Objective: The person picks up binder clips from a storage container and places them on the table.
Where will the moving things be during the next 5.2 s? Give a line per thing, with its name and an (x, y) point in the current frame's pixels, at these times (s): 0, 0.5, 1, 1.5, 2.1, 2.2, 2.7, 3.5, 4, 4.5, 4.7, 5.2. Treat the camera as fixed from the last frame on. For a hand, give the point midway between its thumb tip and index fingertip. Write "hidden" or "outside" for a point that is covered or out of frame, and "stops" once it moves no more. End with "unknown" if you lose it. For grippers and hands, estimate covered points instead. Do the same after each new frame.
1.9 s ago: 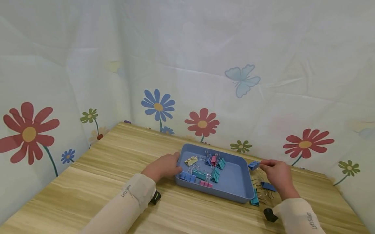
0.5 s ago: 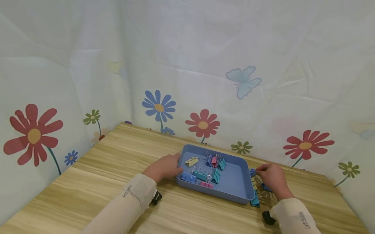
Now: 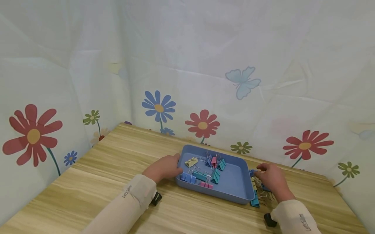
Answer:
right hand: (257, 169) (257, 164) (250, 159) (247, 159) (242, 160) (241, 159) (242, 158) (233, 160) (225, 160) (218, 163) (215, 164) (212, 167)

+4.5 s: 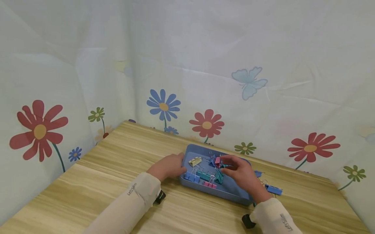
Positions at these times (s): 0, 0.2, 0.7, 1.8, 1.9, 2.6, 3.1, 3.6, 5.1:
teal binder clip: (220, 177) (220, 177) (219, 180) (219, 179) (220, 179) (229, 175) (246, 169) (264, 165) (273, 178)
right hand: (222, 163) (219, 164) (216, 168) (220, 168) (220, 169) (230, 166) (248, 159) (265, 156) (275, 168)

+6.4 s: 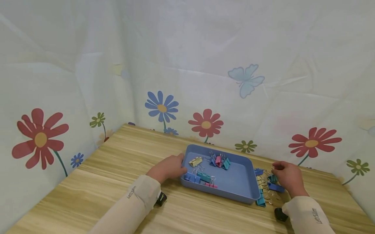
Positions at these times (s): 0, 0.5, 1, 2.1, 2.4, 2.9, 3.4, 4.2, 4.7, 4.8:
right hand: (274, 167) (274, 167) (273, 167) (266, 163) (261, 162) (256, 158) (251, 160) (238, 164) (231, 166) (230, 167)

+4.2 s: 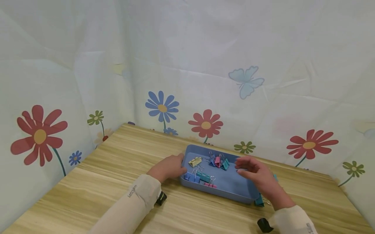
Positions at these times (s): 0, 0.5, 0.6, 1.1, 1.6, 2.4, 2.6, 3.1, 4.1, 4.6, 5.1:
right hand: (238, 164) (231, 166) (229, 167) (223, 169) (219, 172) (215, 175) (214, 176) (214, 176) (210, 183) (211, 183) (214, 181)

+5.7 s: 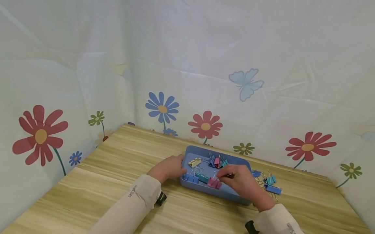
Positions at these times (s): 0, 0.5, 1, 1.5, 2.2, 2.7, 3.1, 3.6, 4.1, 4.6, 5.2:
pink binder clip: (214, 183) (221, 178) (231, 177) (241, 176) (255, 179) (264, 182) (270, 183) (277, 191) (277, 200) (276, 204) (276, 206)
right hand: (220, 176) (228, 171) (239, 168) (250, 168) (263, 170) (272, 172) (278, 174) (283, 182) (284, 191) (283, 195) (284, 196)

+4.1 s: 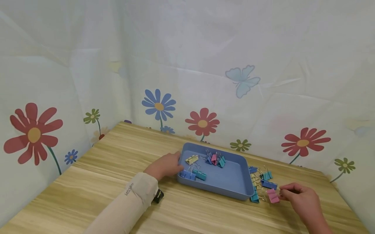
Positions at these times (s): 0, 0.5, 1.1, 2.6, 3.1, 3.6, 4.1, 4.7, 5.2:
right hand: (280, 187) (279, 190) (280, 191) (282, 186) (281, 181) (274, 178) (270, 176) (264, 174) (260, 173)

